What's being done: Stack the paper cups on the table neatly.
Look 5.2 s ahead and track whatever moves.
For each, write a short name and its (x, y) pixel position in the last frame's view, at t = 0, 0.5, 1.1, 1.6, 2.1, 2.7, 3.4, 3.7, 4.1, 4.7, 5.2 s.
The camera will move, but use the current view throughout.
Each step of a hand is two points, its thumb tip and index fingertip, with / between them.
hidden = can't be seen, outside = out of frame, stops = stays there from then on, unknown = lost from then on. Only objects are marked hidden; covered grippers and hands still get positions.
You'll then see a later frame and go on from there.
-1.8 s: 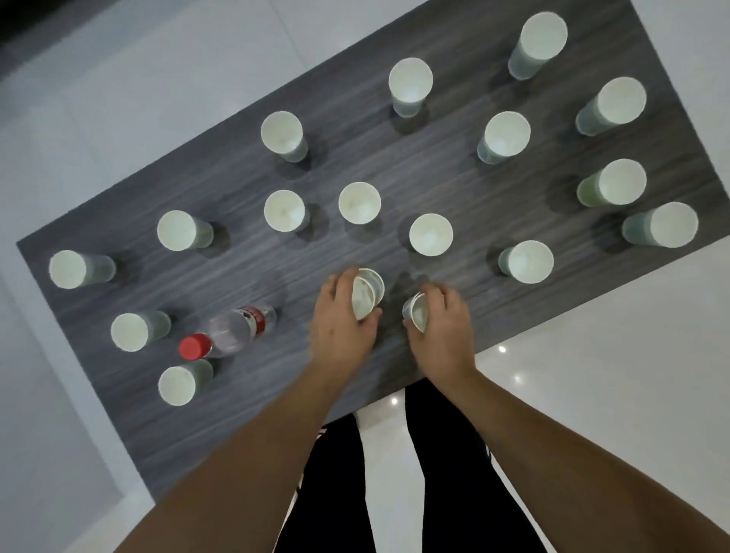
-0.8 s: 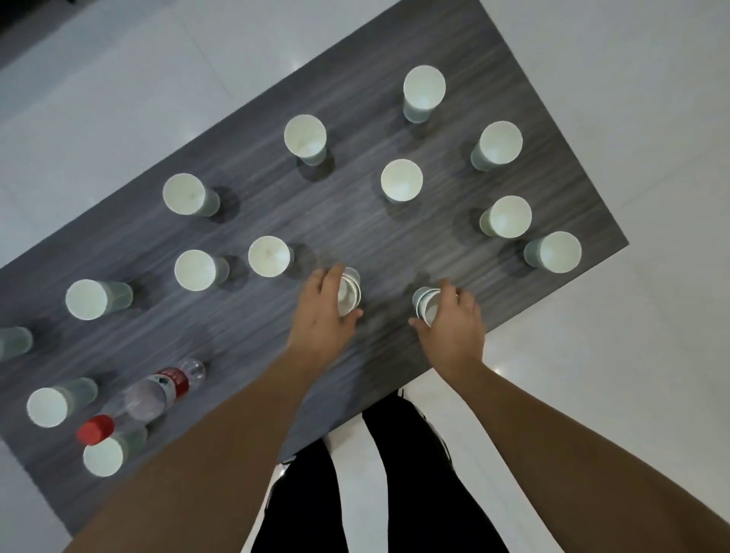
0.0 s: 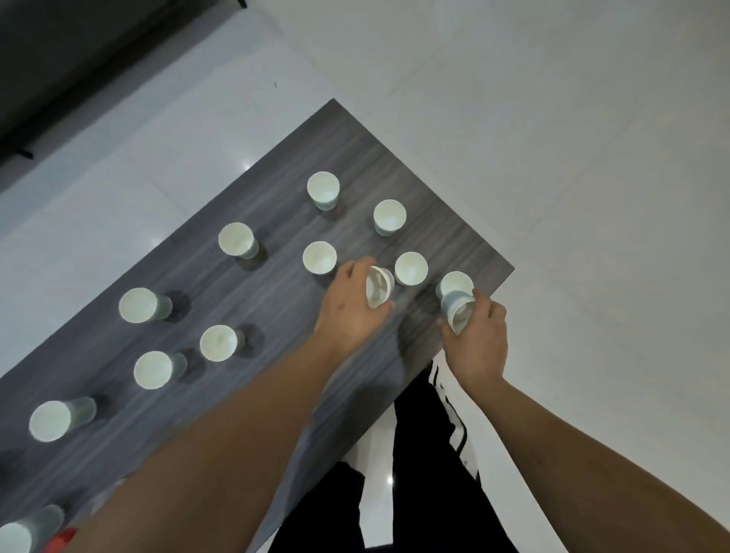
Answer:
white and blue paper cup: (376, 286) (416, 282) (338, 245) (327, 246) (272, 270) (251, 253) (233, 271) (132, 345) (160, 367) outside (62, 424)
white and blue paper cup: (460, 311) (457, 288) (395, 217) (381, 230) (334, 225) (311, 208) (307, 234) (227, 304) (228, 346) (142, 317) (145, 333)
white and green paper cup: (411, 269) (422, 279) hidden hidden hidden hidden hidden hidden hidden hidden hidden
white and blue paper cup: (319, 258) (319, 258) (343, 247) (299, 241) (298, 254) (258, 244) hidden hidden hidden hidden hidden
white and blue paper cup: (323, 189) (323, 189) (323, 189) (323, 189) (323, 189) (323, 189) (300, 245) hidden hidden hidden hidden
white and blue paper cup: (238, 241) (238, 241) (238, 241) (238, 241) (238, 241) (238, 241) (243, 266) hidden hidden hidden hidden
white and blue paper cup: (58, 418) (58, 418) (58, 418) (58, 418) (58, 418) (58, 418) (58, 418) (58, 418) (58, 418) (65, 398) hidden
left hand: (392, 302)/(374, 263) (427, 296)/(413, 263) (353, 248)/(317, 228) (342, 254)/(310, 224) (284, 278)/(253, 256) (268, 259)/(231, 237) (250, 273)/(219, 263) (152, 341)/(114, 344) (180, 363)/(141, 359) (11, 415)/outside (85, 417)/(47, 417)
right hand: (439, 321)/(475, 293) (446, 300)/(460, 271) (388, 232)/(393, 192) (375, 246)/(377, 210) (319, 240)/(330, 211) (293, 221)/(308, 187) (302, 250)/(303, 223) (219, 327)/(216, 289) (233, 365)/(215, 332) (150, 335)/(131, 302) (158, 346)/(136, 323)

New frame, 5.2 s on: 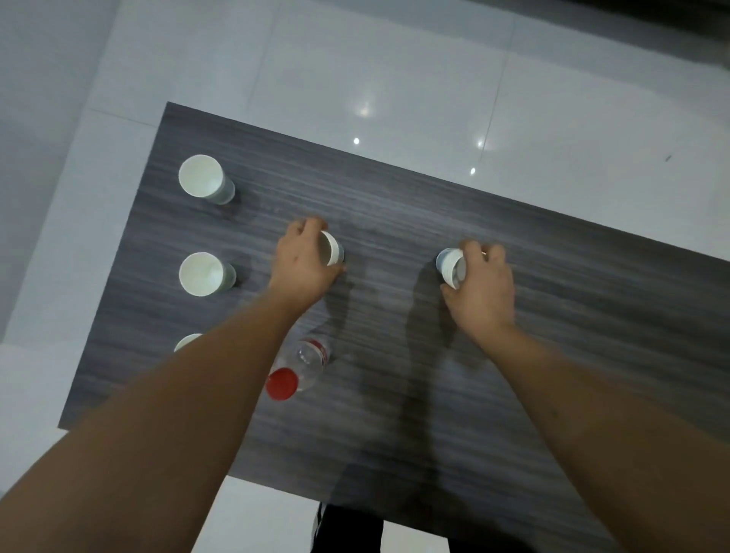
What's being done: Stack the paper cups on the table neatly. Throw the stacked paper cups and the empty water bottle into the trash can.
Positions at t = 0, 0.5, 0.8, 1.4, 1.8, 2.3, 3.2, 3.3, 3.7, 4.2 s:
white and blue paper cup: (327, 249) (143, 340) (194, 358) (207, 354) (208, 356) (207, 339) (183, 345) (187, 347) (187, 349) hidden
white and blue paper cup: (454, 268) (277, 265) (178, 273) (196, 188) (197, 212) (246, 274) (182, 321) (184, 322) (172, 310) hidden
white and blue paper cup: (205, 179) (205, 179) (205, 179) (215, 192) (221, 217) hidden hidden hidden hidden hidden
white and blue paper cup: (188, 343) (188, 343) (208, 350) hidden hidden hidden hidden hidden hidden hidden
clear water bottle with red cap: (301, 364) (301, 364) (301, 364) (301, 364) (301, 364) (301, 364) (301, 364) (301, 364) (313, 387) hidden
left hand: (345, 266)/(325, 229) (169, 330)/(127, 323) (212, 356)/(184, 346) (225, 353)/(196, 336) (226, 380)/(194, 329) (224, 358)/(189, 335) (204, 381)/(166, 344) (211, 384)/(174, 350) (238, 416)/(178, 356) unknown
right hand: (447, 288)/(460, 252) (259, 295)/(272, 243) (181, 298)/(170, 252) (200, 206)/(194, 166) (210, 231)/(200, 198) (243, 299)/(244, 259) (338, 373)/(315, 316) (309, 429)/(293, 345) (282, 440)/(302, 378) unknown

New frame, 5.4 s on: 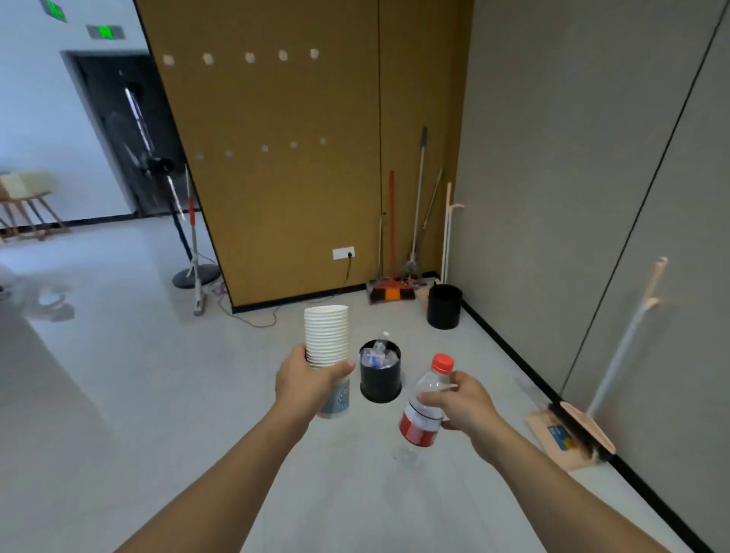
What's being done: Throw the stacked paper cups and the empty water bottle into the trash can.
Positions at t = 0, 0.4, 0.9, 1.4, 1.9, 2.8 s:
white and blue paper cup: (327, 348) (356, 324) (349, 289) (356, 315) (368, 340) (370, 338)
white and blue paper cup: (326, 316) (353, 310) (346, 284) (354, 314) (368, 340) (372, 336)
clear water bottle with red cap: (425, 405) (425, 350) (400, 298) (394, 315) (394, 322) (379, 343)
left hand: (353, 361)/(325, 348) (374, 334)/(351, 327) (360, 293)/(346, 291) (366, 318)/(355, 316) (373, 343)/(364, 339) (368, 342)/(361, 341)
right hand: (418, 397)/(429, 382) (419, 341)/(428, 334) (397, 293)/(402, 289) (390, 313)/(397, 309) (389, 317)/(397, 316) (375, 340)/(379, 334)

